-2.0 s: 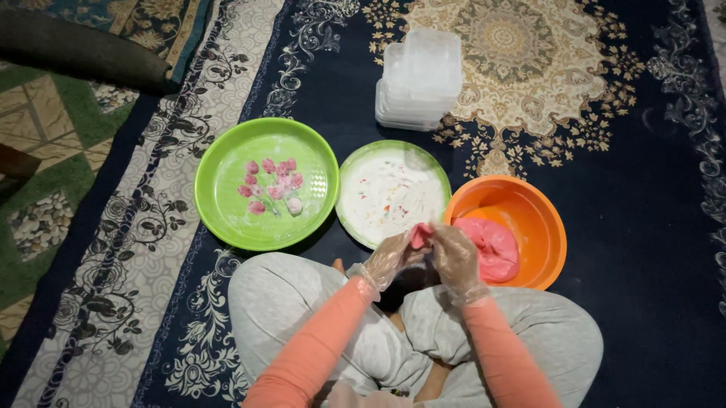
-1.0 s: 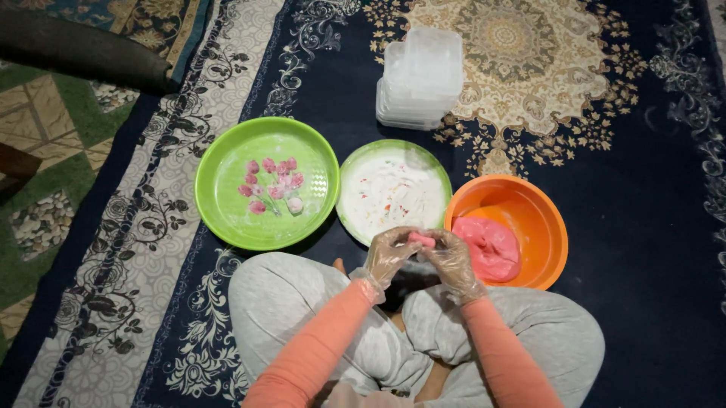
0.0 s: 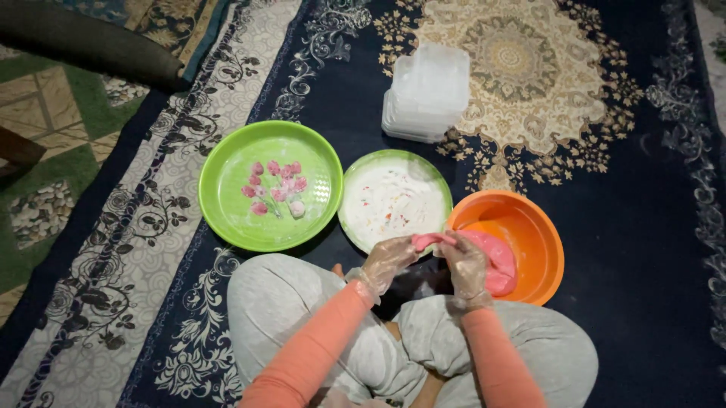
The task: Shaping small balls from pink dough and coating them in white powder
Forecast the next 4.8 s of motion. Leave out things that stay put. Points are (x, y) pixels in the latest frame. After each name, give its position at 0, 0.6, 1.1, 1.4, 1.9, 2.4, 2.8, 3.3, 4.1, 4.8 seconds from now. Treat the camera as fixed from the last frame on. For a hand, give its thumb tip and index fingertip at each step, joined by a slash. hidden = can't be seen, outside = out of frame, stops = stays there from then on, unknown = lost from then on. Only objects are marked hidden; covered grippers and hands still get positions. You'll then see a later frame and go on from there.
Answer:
small piece of pink dough: (430, 239) (417, 250) (420, 250) (427, 250) (432, 247) (426, 243) (422, 255) (429, 253) (428, 242) (421, 260)
left hand: (415, 245)/(414, 238) (421, 255)/(415, 241) (414, 250)/(413, 252) (422, 249)/(423, 253) (422, 253)/(422, 250) (425, 250)/(423, 238) (429, 256)/(430, 254) (421, 255)/(424, 258) (422, 245)/(424, 246) (428, 258)/(428, 257)
right hand: (441, 246)/(447, 233) (414, 262)/(435, 231) (424, 252)/(428, 254) (441, 240)/(441, 242) (456, 238)/(453, 241) (425, 252)/(439, 233) (414, 267)/(421, 243) (432, 243)/(436, 244) (442, 249)/(440, 236) (415, 266)/(417, 247)

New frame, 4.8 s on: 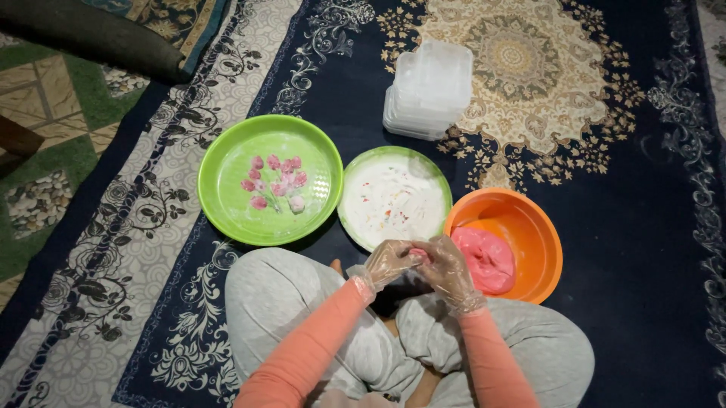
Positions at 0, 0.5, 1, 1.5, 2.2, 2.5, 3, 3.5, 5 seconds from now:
small piece of pink dough: (419, 255) (428, 251) (438, 248) (425, 238) (418, 252) (424, 250) (434, 249) (431, 240) (423, 247)
left hand: (426, 252)/(426, 251) (420, 249)/(422, 255) (425, 252)/(425, 260) (419, 239)/(424, 240) (413, 249)/(417, 251) (417, 246)/(418, 255) (422, 246)/(419, 259) (426, 245)/(424, 246) (418, 247)/(418, 250)
right hand: (413, 260)/(415, 242) (438, 246)/(444, 244) (459, 229)/(460, 231) (443, 245)/(447, 225) (412, 260)/(418, 239) (428, 251)/(430, 248) (457, 239)/(459, 237) (445, 245)/(450, 229) (440, 245)/(444, 238)

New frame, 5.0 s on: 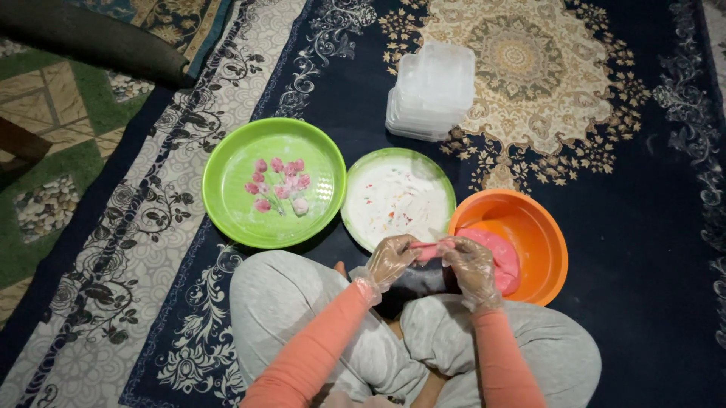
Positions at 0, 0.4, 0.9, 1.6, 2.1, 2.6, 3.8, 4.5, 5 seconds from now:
small piece of pink dough: (427, 248) (435, 247) (434, 246) (420, 267) (415, 280) (422, 259) (427, 245) (413, 242) (415, 250)
left hand: (422, 248)/(422, 252) (421, 247)/(423, 252) (415, 244)/(416, 247) (429, 276)/(429, 262) (426, 276)/(429, 287) (410, 253)/(412, 260) (417, 247)/(424, 240) (412, 245)/(413, 241) (406, 251)/(411, 254)
right hand: (444, 246)/(448, 240) (464, 238)/(467, 234) (464, 238)/(462, 239) (413, 271)/(441, 252) (401, 288)/(415, 267) (438, 262)/(437, 251) (424, 247)/(434, 236) (409, 254)/(440, 224) (411, 253)/(418, 247)

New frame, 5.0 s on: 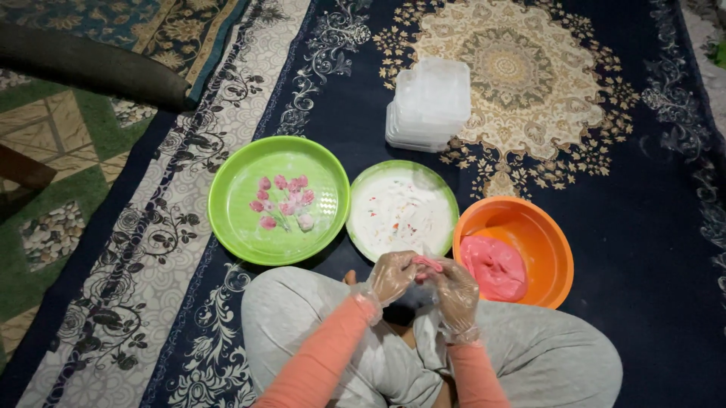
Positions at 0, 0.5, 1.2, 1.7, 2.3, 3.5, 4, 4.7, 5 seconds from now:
left hand: (417, 266)/(422, 269) (417, 265)/(425, 267) (430, 259)/(434, 263) (418, 255)/(423, 254) (429, 260)/(426, 261) (430, 262)/(434, 241) (433, 275)/(432, 260) (417, 255)/(417, 258) (411, 250)/(411, 255)
right hand: (423, 268)/(429, 262) (452, 263)/(458, 261) (432, 270)/(439, 256) (419, 270)/(433, 256) (423, 268)/(427, 260) (442, 268)/(451, 249) (417, 277)/(438, 247) (444, 260)/(446, 254) (458, 260)/(455, 259)

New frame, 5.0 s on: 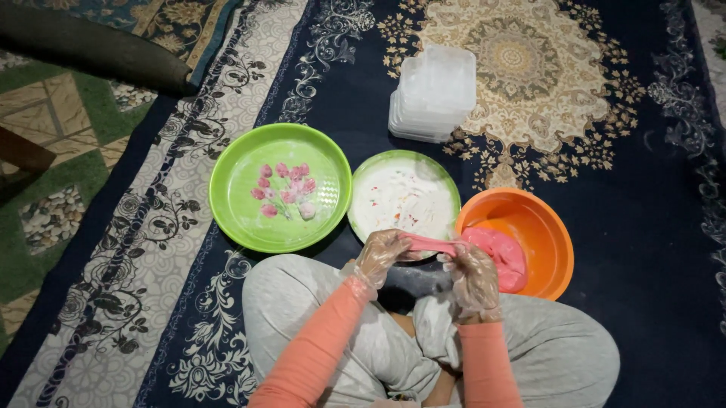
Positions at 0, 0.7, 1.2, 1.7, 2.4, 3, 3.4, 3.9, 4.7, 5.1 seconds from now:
left hand: (414, 237)/(413, 241) (419, 246)/(427, 236) (425, 248)/(428, 231) (425, 237)/(431, 243) (408, 241)/(416, 240) (414, 242)/(419, 243) (422, 244)/(425, 238) (429, 250)/(436, 236) (424, 248)/(434, 250) (418, 257)/(426, 259)
right hand: (460, 248)/(457, 247) (445, 253)/(458, 233) (423, 252)/(433, 237) (414, 260)/(434, 232) (425, 255)/(433, 250) (460, 247)/(465, 246) (453, 251)/(462, 237) (425, 250)/(439, 235) (409, 253)/(417, 247) (439, 252)/(440, 257)

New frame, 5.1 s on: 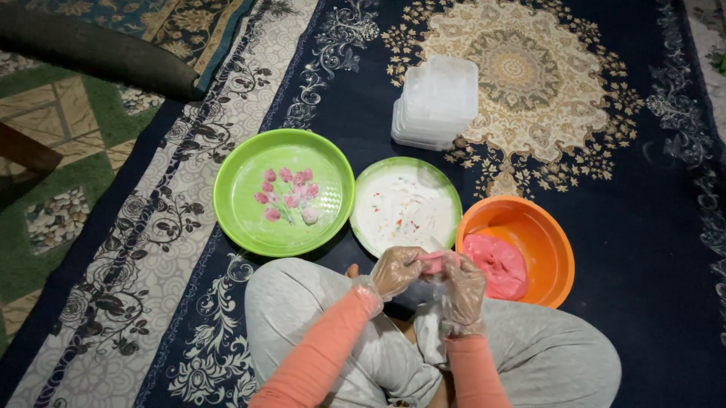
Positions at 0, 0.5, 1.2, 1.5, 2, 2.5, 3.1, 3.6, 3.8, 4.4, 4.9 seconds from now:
small piece of pink dough: (433, 262) (446, 262) (443, 249) (431, 249) (425, 251) (426, 260) (440, 261) (440, 249) (436, 246) (425, 255) (421, 257)
left hand: (420, 264)/(428, 266) (426, 267)/(438, 271) (426, 254)/(437, 255) (435, 256)/(438, 245) (425, 249)/(431, 252) (417, 258)/(423, 259) (422, 258)/(425, 262) (411, 253)/(415, 249) (422, 253)/(427, 244) (428, 251)/(433, 249) (426, 253)/(428, 254)
right hand: (442, 259)/(442, 264) (473, 255)/(468, 255) (432, 253)/(439, 245) (432, 258)/(441, 247) (427, 263)/(446, 245) (418, 267)/(430, 254) (465, 251)/(468, 256) (464, 254)/(466, 242) (454, 261)/(465, 240) (416, 261)/(444, 237) (421, 263)/(430, 255)

